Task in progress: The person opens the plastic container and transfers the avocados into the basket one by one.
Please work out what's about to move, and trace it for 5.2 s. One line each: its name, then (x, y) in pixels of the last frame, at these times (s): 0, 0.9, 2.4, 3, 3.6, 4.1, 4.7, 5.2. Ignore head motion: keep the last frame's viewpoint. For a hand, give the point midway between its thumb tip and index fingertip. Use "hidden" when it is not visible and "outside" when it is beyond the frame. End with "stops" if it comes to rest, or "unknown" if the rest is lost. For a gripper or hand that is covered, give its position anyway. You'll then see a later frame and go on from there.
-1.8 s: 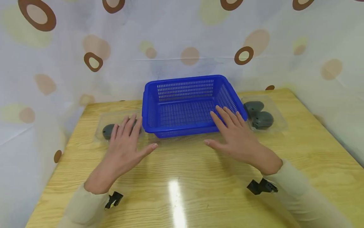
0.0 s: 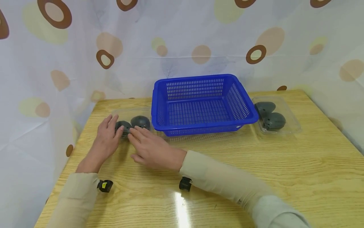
clear plastic clamshell container: (131, 124) (131, 126) (132, 149) (139, 153) (149, 155) (159, 154) (169, 154) (177, 153)
dark green avocado: (140, 124) (140, 124) (141, 146) (147, 150) (157, 153) (167, 152) (177, 150) (185, 149)
dark green avocado: (123, 129) (124, 131) (122, 155) (128, 159) (139, 161) (149, 160) (161, 159) (170, 158)
left hand: (126, 120) (128, 125) (128, 148) (133, 151) (144, 153) (156, 151) (166, 151) (174, 150)
right hand: (137, 143) (146, 139) (148, 163) (156, 167) (167, 170) (179, 169) (188, 166) (197, 165)

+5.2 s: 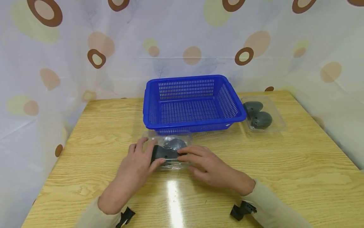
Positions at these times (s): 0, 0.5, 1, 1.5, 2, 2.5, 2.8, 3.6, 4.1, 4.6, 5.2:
clear plastic clamshell container: (167, 150) (175, 149) (176, 150) (176, 150) (176, 150) (177, 150) (179, 150) (181, 150) (183, 151) (184, 152) (182, 155)
dark green avocado: (176, 147) (186, 146) (185, 147) (191, 147) stops
dark green avocado: (160, 155) (170, 154) stops
left hand: (165, 148) (174, 152) (182, 158) (197, 161) (205, 159) (208, 154) (208, 156) (203, 154) (204, 154) (203, 154) (188, 158)
right hand: (187, 162) (197, 159) (209, 151) (209, 157) (208, 156) (209, 156) (210, 156) (213, 156) (215, 158) stops

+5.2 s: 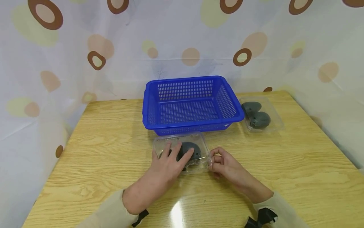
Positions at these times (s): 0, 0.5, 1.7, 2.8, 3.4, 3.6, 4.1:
left hand: (186, 158) (185, 158) (165, 127) (167, 154) (175, 157) stops
right hand: (212, 160) (213, 161) (212, 163) (216, 152) (201, 153) (198, 156) (195, 153)

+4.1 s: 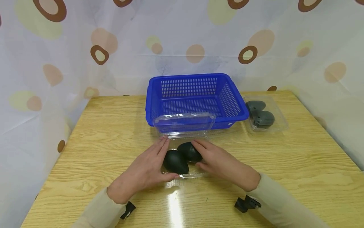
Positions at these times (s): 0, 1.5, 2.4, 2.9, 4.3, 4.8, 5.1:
dark green avocado: (191, 152) (198, 150) (219, 146) (232, 134) (219, 106) (214, 107) (212, 110)
right hand: (198, 151) (202, 147) (223, 143) (237, 132) (222, 106) (215, 107) (213, 109)

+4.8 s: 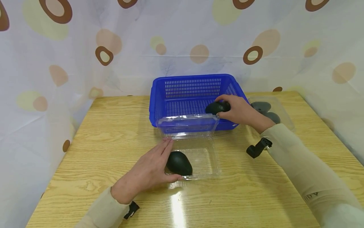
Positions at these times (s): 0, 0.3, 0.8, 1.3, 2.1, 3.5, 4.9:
dark green avocado: (218, 108) (216, 110) (214, 116) stops
right hand: (219, 108) (217, 110) (218, 114) (225, 109) (235, 123) (191, 155) (182, 158)

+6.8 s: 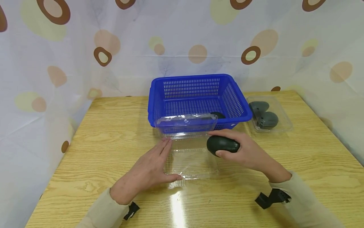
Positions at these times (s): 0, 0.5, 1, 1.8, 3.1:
dark green avocado: (223, 146) (235, 133) (236, 116) (228, 103) (222, 109)
right hand: (216, 142) (227, 129) (228, 114) (222, 103) (220, 104)

